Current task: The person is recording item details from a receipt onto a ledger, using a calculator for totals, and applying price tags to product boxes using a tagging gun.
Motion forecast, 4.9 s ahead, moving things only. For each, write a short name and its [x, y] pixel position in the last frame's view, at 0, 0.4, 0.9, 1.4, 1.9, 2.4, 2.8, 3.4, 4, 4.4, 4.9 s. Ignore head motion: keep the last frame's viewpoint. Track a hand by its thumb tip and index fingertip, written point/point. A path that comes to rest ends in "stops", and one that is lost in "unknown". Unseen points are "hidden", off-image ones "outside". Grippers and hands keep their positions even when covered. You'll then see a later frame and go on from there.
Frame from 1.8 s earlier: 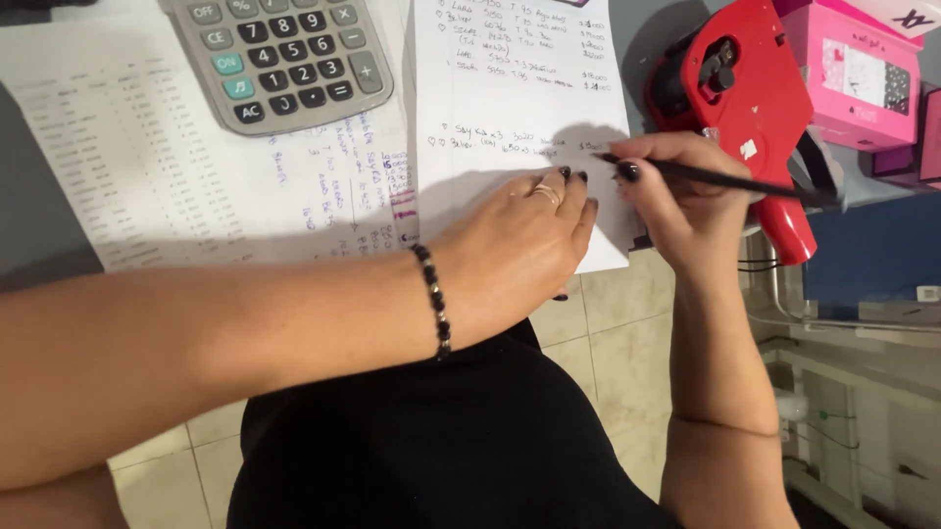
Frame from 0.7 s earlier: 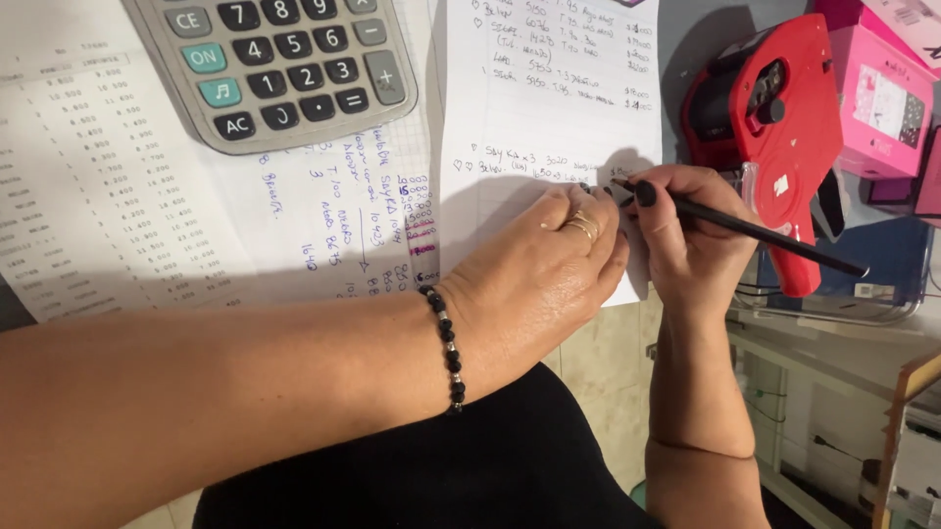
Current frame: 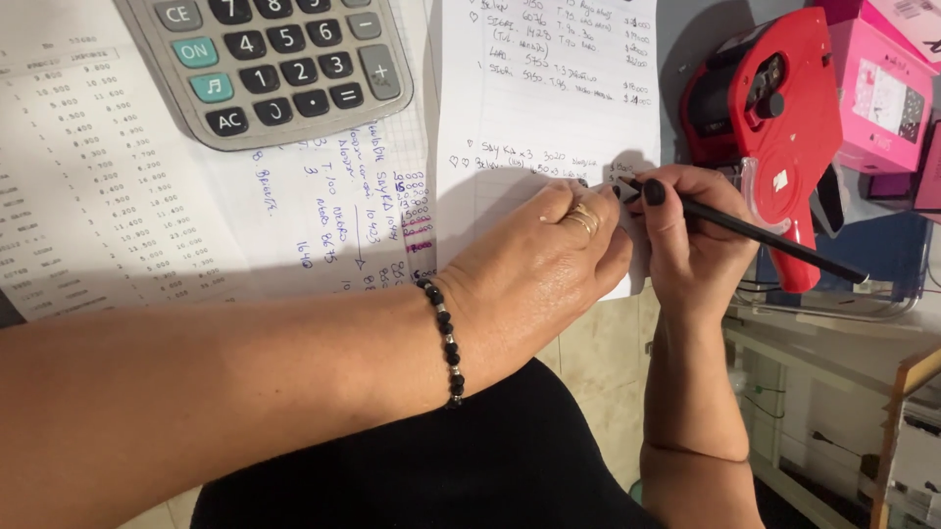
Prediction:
black pencil: [743, 228] [745, 234] [751, 236] [752, 237] [761, 239] [742, 227] [751, 226] [740, 214] [806, 296] [714, 347] [662, 311]
left hand: [557, 289]/[612, 222] [560, 291]/[611, 223] [558, 292]/[611, 221] [559, 290]/[613, 218] [568, 285]/[615, 230] [575, 277]/[617, 231] [576, 272]/[617, 229] [569, 274]/[619, 228] [572, 320]/[639, 221] [575, 359]/[591, 260] [549, 327]/[558, 292]
right hand: [659, 182]/[651, 186] [657, 186]/[651, 190] [662, 184]/[658, 191] [670, 183]/[662, 190] [682, 184]/[669, 187] [655, 181]/[651, 179] [670, 172]/[664, 167] [653, 170]/[656, 161] [811, 258]/[820, 243] [691, 339]/[711, 280] [613, 296]/[644, 248]

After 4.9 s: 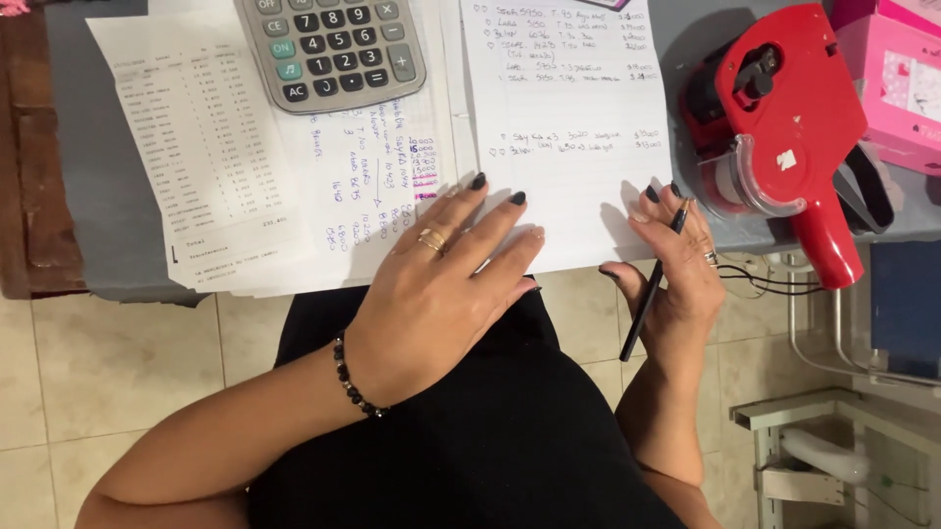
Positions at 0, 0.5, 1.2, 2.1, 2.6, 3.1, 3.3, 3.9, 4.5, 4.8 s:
black pencil: [654, 279] [689, 353] [620, 340] [286, 363] outside outside outside [599, 2] stops
printed receipt: [203, 147] [203, 147] [203, 147] [223, 159] [306, 99] outside outside outside stops
left hand: [533, 275]/[532, 234] [509, 238]/[517, 237] [250, 358]/[209, 335] [134, 91]/[115, 52] outside outside outside outside outside outside
right hand: [605, 264]/[635, 220] [665, 308]/[753, 303] [693, 277]/[682, 257] [276, 387]/[234, 271] [810, 222]/[817, 97] outside outside outside outside outside

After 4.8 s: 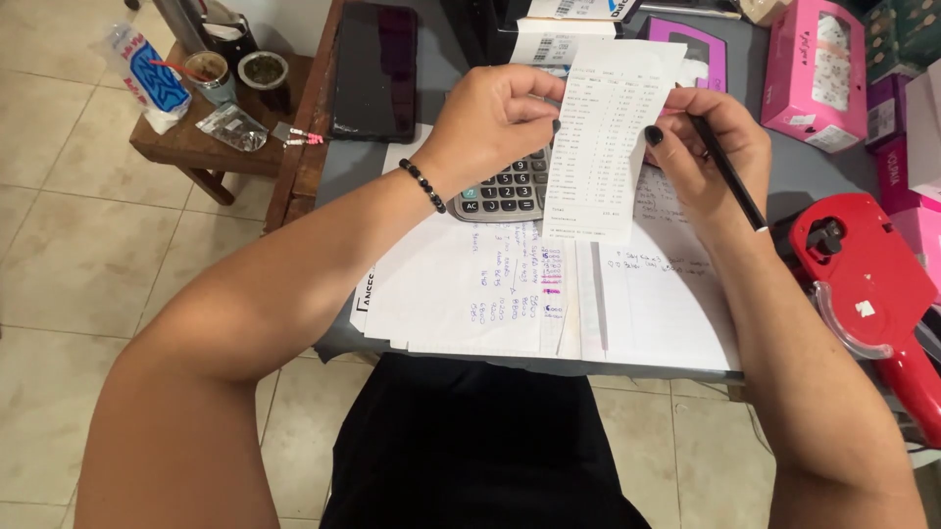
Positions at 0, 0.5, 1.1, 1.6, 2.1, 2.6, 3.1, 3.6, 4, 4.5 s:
black pencil: [720, 159] [772, 243] [847, 365] [838, 364] [829, 369] [840, 361] [835, 288] [745, 242] stops
printed receipt: [606, 141] [593, 166] [541, 177] [537, 157] [526, 165] [528, 183] stops
red price tagging gun: [860, 273] [860, 273] [860, 273] [860, 273] [860, 273] [860, 273] [860, 273] [859, 277] [864, 460] [750, 524]
left hand: [557, 125]/[574, 104] [547, 129]/[536, 141] [459, 157]/[443, 165] [477, 121]/[469, 127] [497, 135]/[517, 102] [482, 133]/[497, 86] [476, 112]/[466, 136] [571, 222]/[584, 219] outside/[804, 400] outside/[755, 439]

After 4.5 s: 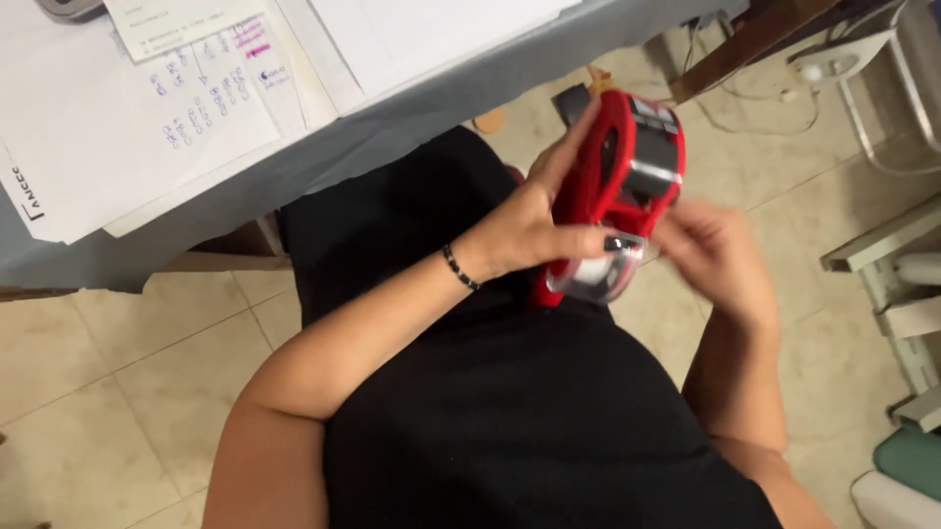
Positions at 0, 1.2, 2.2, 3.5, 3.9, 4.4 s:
red price tagging gun: [617, 191] [583, 184] [586, 184] [676, 164] [711, 189] outside
small white price label: hidden hidden hidden hidden [636, 76] [516, 80]
left hand: [614, 243]/[601, 97] [579, 204]/[569, 97] [582, 205]/[578, 92] [630, 277]/[594, 49] [544, 128]/[604, 56] [385, 54]/[557, 56]
right hand: [649, 225]/[635, 221] [627, 178]/[629, 154] [634, 183]/[648, 173] [639, 273]/[666, 238] [734, 249]/[763, 202] [739, 31]/outside

